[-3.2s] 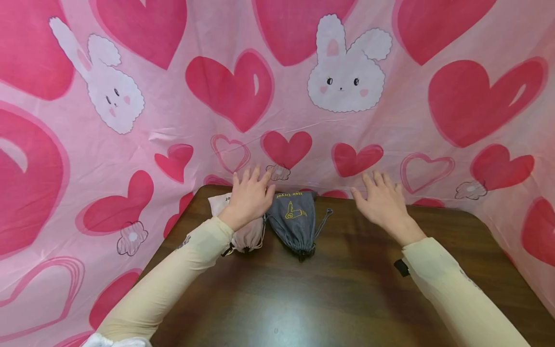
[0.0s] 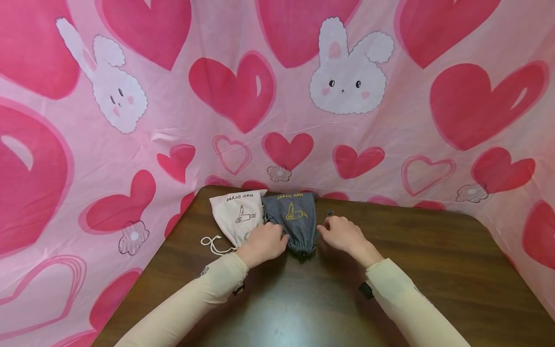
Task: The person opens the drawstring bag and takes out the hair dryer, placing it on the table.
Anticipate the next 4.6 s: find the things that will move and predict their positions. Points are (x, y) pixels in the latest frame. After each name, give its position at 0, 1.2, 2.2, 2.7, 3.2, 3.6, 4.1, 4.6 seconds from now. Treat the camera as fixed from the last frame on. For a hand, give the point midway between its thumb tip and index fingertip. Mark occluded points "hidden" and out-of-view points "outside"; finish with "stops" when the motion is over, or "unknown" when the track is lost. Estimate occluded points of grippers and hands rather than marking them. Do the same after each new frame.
dark gray drawstring bag: (295, 221) (295, 221) (296, 221) (298, 220) (300, 220) (301, 219) (304, 220) (306, 221)
left hand: (284, 241) (287, 245) (292, 245) (295, 244) (299, 244) (301, 244) (305, 244) (307, 244)
right hand: (321, 232) (316, 243) (316, 243) (320, 243) (325, 242) (328, 242) (331, 243) (333, 244)

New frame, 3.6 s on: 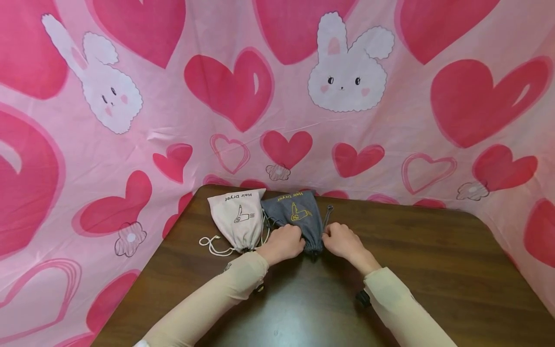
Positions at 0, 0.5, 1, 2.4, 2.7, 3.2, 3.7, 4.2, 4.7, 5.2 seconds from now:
left hand: (301, 244) (305, 244) (306, 244) (304, 250) (306, 254) stops
right hand: (327, 242) (331, 243) (332, 244) (333, 256) (332, 256) (331, 254) stops

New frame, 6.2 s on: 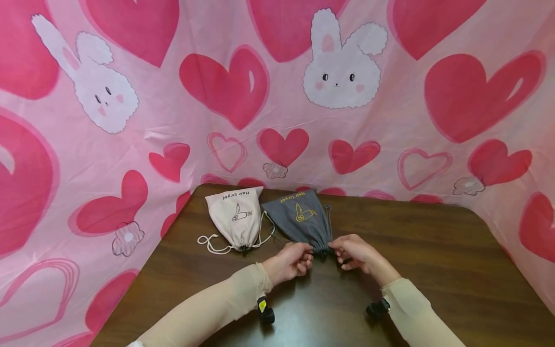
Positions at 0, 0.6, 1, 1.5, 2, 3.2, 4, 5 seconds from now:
left hand: (313, 255) (312, 253) (311, 252) (311, 251) (311, 251) (308, 252) (304, 248) (300, 247)

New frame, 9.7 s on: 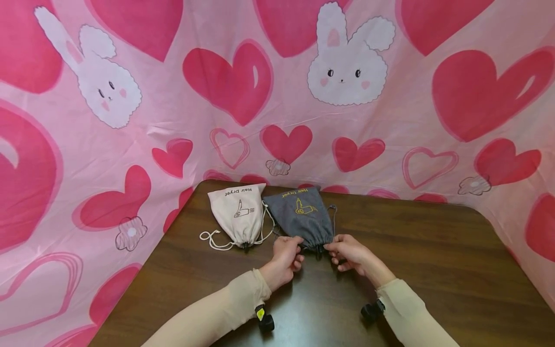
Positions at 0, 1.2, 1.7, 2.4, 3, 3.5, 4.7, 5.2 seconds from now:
left hand: (301, 244) (309, 249) (306, 245) (302, 248) (297, 249) (304, 251) (301, 247) (313, 254)

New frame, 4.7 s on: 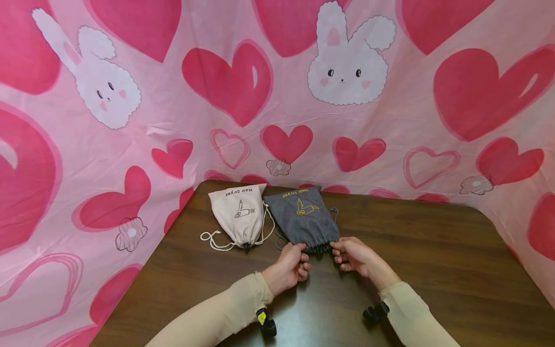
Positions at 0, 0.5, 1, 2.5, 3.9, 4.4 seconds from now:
left hand: (301, 248) (314, 255) (313, 249) (307, 240) (298, 246) (295, 248)

